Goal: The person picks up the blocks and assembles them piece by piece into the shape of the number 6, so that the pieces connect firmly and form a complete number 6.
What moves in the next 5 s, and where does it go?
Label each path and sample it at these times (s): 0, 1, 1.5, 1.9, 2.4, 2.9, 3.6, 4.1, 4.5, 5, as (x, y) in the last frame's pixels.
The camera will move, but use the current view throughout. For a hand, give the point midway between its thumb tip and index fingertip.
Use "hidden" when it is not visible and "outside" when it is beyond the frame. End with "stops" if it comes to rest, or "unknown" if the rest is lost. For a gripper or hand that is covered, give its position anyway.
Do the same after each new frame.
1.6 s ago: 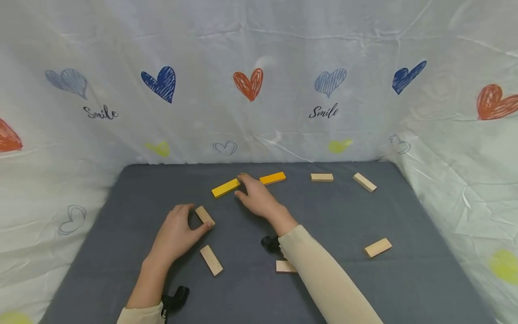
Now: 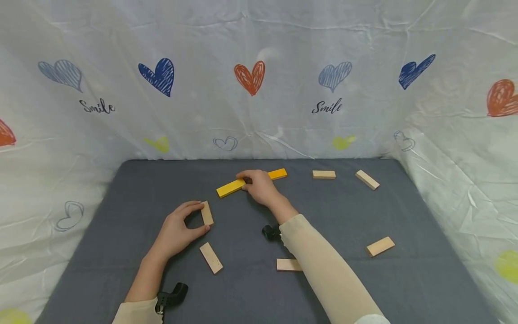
plain wooden block: (207, 213) (224, 215) (228, 217) stops
yellow block: (231, 188) (241, 191) stops
left hand: (205, 216) (221, 217) (226, 219) stops
right hand: (237, 182) (247, 184) (249, 187) (248, 188) (251, 186) (266, 173) (277, 170) (277, 171) (277, 172) (273, 173)

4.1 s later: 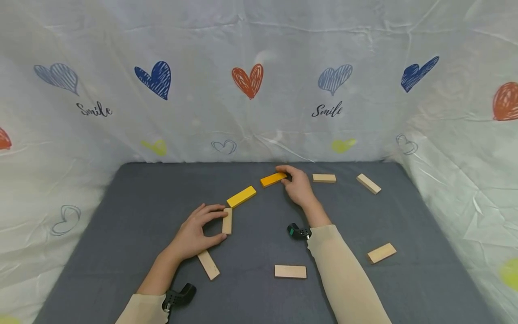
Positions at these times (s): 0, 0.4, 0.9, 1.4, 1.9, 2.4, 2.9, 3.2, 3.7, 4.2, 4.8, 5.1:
orange block: (274, 178) (273, 179) (269, 181) (265, 182) stops
right hand: (277, 174) (276, 175) (273, 177) (270, 178) (269, 179) (268, 179) (268, 179) (269, 178) (282, 176) (297, 175) (314, 173) (322, 175)

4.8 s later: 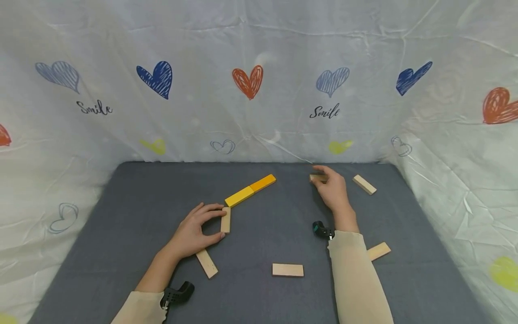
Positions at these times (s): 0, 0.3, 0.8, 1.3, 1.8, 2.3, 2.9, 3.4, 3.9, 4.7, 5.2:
plain wooden block: (320, 178) (321, 178) (321, 178) (320, 181) (321, 182) (310, 179) (295, 180) (286, 181) (272, 186) (256, 197) (249, 203)
right hand: (311, 173) (319, 175) (321, 177) (321, 179) (320, 181) (309, 177) (294, 178) (284, 180) (272, 185) (256, 196) (248, 203)

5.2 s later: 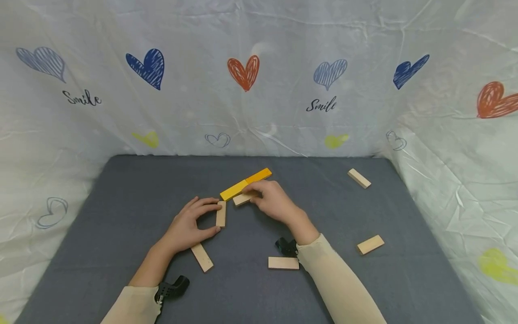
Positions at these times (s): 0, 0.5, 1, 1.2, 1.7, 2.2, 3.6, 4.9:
plain wooden block: (245, 198) (240, 204) (238, 206) stops
right hand: (244, 197) (239, 202) (237, 205) (237, 205) (237, 207) (236, 207) (237, 206) (273, 173)

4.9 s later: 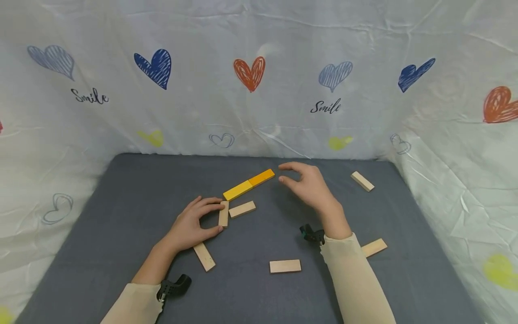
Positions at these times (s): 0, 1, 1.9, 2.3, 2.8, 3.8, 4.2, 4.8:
right hand: (277, 174) (310, 161) (338, 161) (350, 164) (359, 169) (365, 177) stops

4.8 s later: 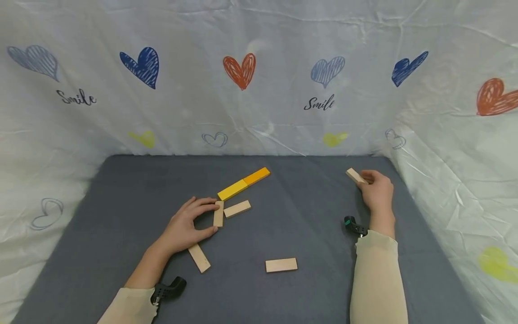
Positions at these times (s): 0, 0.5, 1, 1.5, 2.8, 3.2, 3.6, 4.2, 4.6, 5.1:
plain wooden block: (357, 177) (353, 175) (347, 174) (337, 172) (301, 178) (292, 191) (282, 198) (266, 208) stops
right hand: (360, 177) (357, 175) (350, 174) (340, 171) (302, 178) (294, 191) (282, 198) (266, 208) stops

